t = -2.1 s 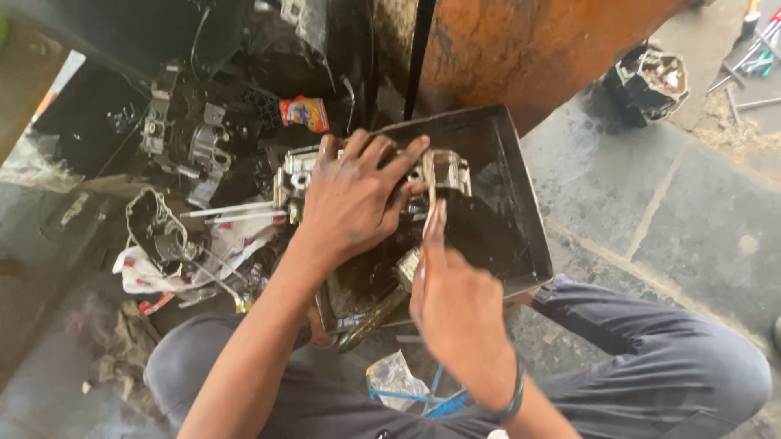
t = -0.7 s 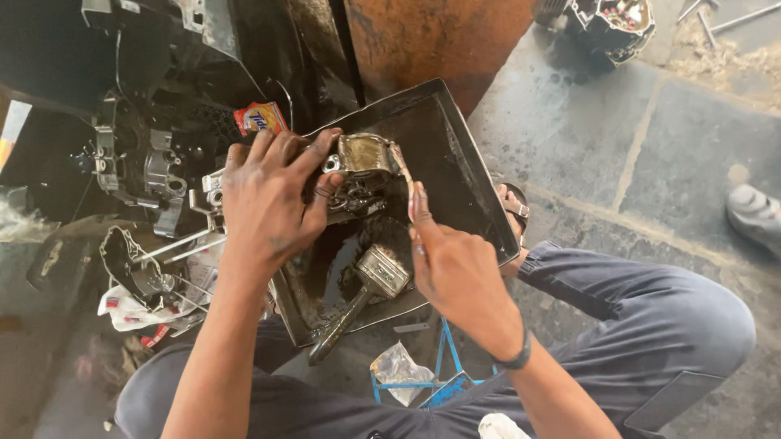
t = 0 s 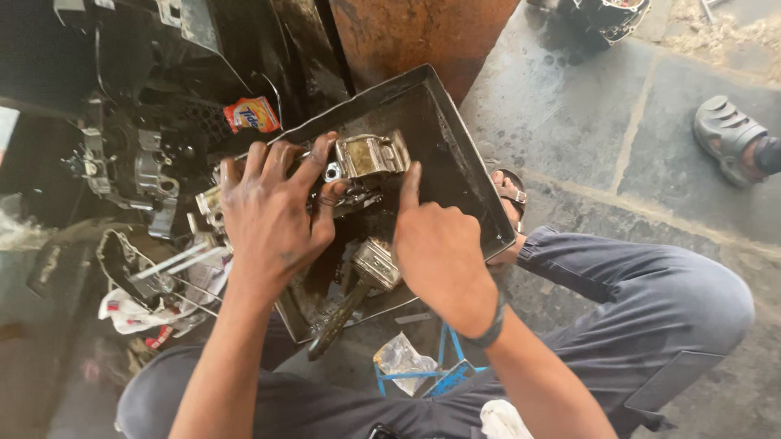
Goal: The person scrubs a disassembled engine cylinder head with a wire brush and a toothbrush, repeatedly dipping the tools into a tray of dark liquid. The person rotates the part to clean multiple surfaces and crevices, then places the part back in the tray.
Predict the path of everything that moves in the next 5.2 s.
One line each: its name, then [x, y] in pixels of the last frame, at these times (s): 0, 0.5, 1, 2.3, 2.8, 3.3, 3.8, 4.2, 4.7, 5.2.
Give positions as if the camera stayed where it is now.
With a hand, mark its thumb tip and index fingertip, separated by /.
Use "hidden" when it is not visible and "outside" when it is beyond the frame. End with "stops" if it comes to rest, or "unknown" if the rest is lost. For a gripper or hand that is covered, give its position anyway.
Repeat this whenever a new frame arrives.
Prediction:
metal engine casing: [307, 185] [297, 180] [295, 181] [307, 174] [313, 171] [314, 181] [302, 171] [297, 173] [288, 174] [294, 174]
pink and white toothbrush: [409, 177] [392, 211] [383, 207] [384, 201] [380, 188] [378, 192] [380, 187] [379, 189] [380, 176] [376, 183]
left hand: [333, 179]/[323, 128] [332, 168]/[313, 121] [334, 164]/[308, 121] [324, 164]/[298, 122] [313, 155]/[266, 136] [322, 173]/[281, 146] [292, 155]/[258, 131] [284, 161]/[256, 133] [288, 161]/[243, 131] [292, 156]/[249, 122]
right hand: [406, 240]/[418, 176] [397, 234]/[388, 201] [387, 242]/[387, 196] [385, 248]/[392, 198] [384, 221]/[380, 193] [371, 225]/[376, 184] [377, 228]/[385, 186] [372, 228]/[386, 178] [374, 224]/[386, 175] [372, 222]/[375, 181]

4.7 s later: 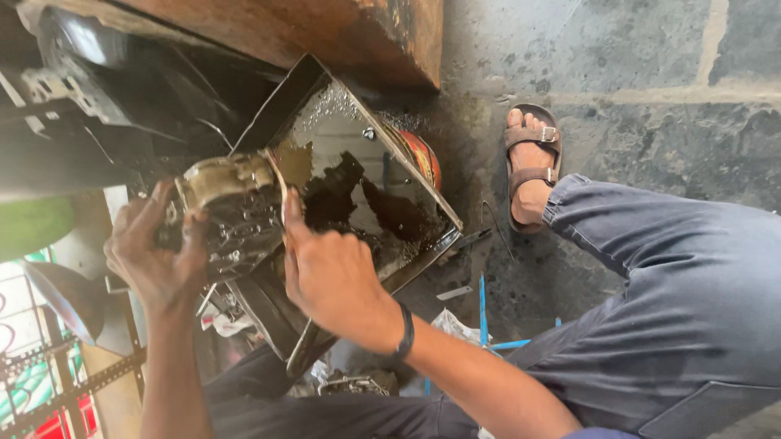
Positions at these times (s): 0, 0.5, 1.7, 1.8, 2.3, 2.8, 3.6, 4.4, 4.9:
metal engine casing: [220, 215] [224, 213] [229, 214] [226, 211] [230, 212] stops
pink and white toothbrush: [284, 199] [300, 203] [309, 226] [308, 226] [319, 242] [294, 221] [266, 235] [281, 223] [296, 239]
left hand: [202, 208]/[167, 189] [203, 202]/[163, 180] [207, 208]/[170, 187] [207, 205]/[173, 187] [208, 206]/[169, 186] [211, 205]/[172, 185] [219, 203]/[177, 186] [209, 201]/[173, 183] [218, 203]/[179, 190]
right hand: [290, 252]/[294, 195] [297, 246]/[295, 199] [319, 267]/[317, 209] [325, 271]/[325, 210] [323, 253]/[322, 216] [309, 249]/[305, 211] [297, 275]/[300, 218] [315, 251]/[310, 207] [324, 258]/[325, 218]

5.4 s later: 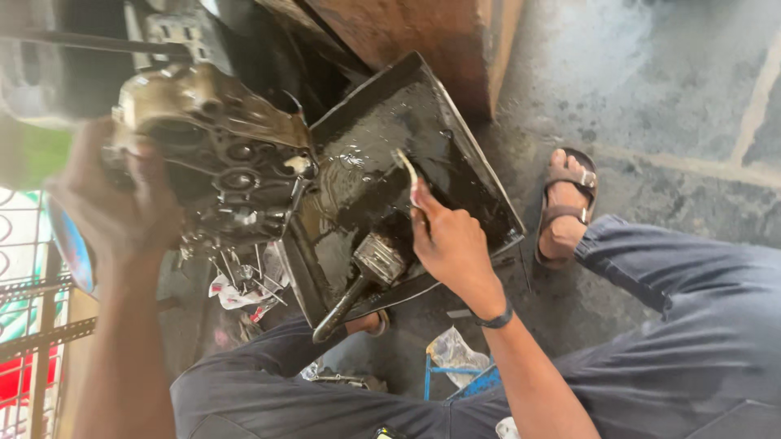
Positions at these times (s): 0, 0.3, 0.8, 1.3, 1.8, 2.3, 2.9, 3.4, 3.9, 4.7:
metal engine casing: [214, 152] [49, 132] outside [154, 180] [162, 139] [125, 132] [37, 171] [76, 188] [55, 204] [106, 130]
pink and white toothbrush: [415, 185] [352, 209] [284, 240] [296, 257] [116, 330] stops
wide wooden-handled brush: [366, 278] [366, 278] [366, 278] [366, 278] [347, 273] [403, 211] [87, 227] [171, 296] [218, 307] [314, 224]
left hand: [144, 155]/[133, 146] outside outside [49, 251]/[33, 199] [45, 194]/[102, 137] [5, 183]/[76, 123] outside outside outside outside
right hand: [417, 213]/[414, 184] [427, 200]/[425, 167] [435, 207]/[432, 172] [466, 209]/[458, 176] [408, 275]/[354, 234] [415, 212]/[412, 192] [222, 163]/[243, 101] [229, 205]/[223, 164] [255, 208]/[271, 165] [304, 149]/[317, 112]

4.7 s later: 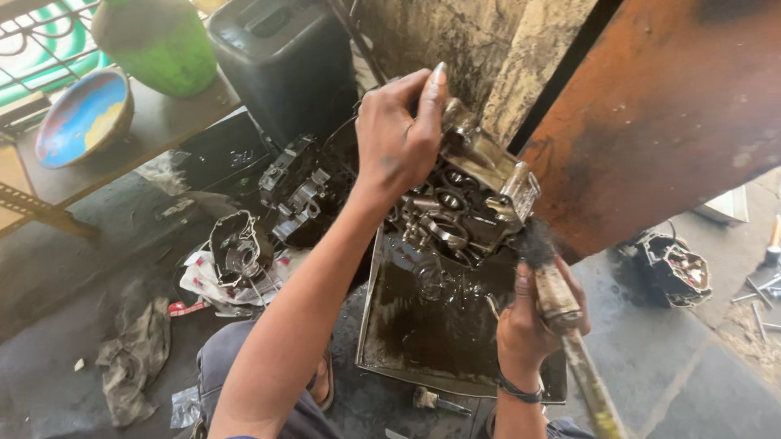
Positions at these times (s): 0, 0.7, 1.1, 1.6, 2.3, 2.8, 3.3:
metal engine casing: [461, 185] [472, 177] [479, 189] [488, 198] [481, 209] [482, 208] [458, 190]
wide wooden-handled brush: [570, 329] [544, 326] [579, 330] [526, 301] [543, 314] [504, 352] [522, 310]
left hand: [437, 76]/[436, 110] [456, 60]/[445, 103] [517, 123]/[472, 95] [552, 116]/[502, 108] [541, 133]/[497, 125] [519, 133]/[487, 141] [474, 108]/[442, 106]
right hand: [524, 269]/[551, 260] [497, 274]/[521, 267] [533, 273]/[550, 270] [500, 262]/[510, 252] [473, 269]/[486, 257] [448, 307]/[466, 303] [440, 299]/[447, 279]

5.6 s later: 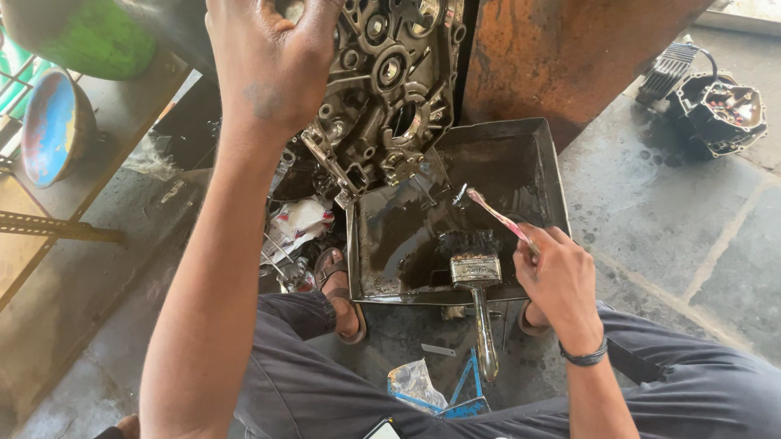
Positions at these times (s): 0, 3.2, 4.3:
metal engine casing: [376, 85] [394, 88] [388, 82]
pink and white toothbrush: [503, 219] [397, 209] [472, 153]
left hand: outside outside/[341, 18] outside
right hand: [519, 248]/[520, 224] [408, 233]/[393, 210] [490, 194]/[479, 138]

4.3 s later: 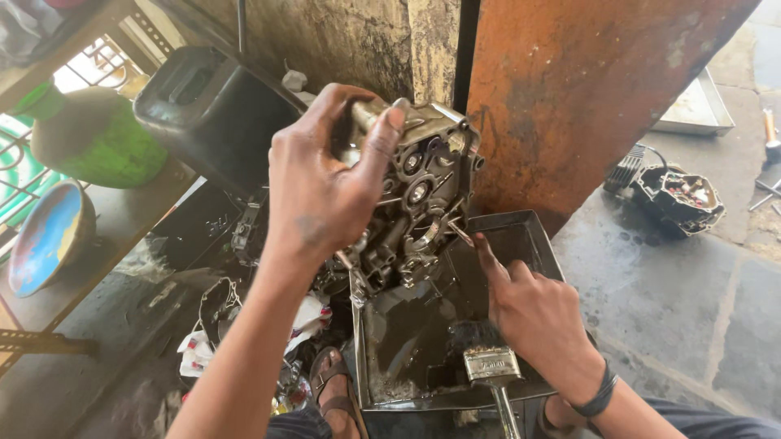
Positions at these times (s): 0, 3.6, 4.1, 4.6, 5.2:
metal engine casing: [409, 193] hidden [395, 206] [436, 218] [492, 195]
pink and white toothbrush: [476, 248] hidden [521, 313] stops
left hand: [391, 113]/[377, 114] [341, 291]/[305, 278] [419, 111]/[375, 78] [457, 131]/[427, 112] [488, 117]/[477, 73]

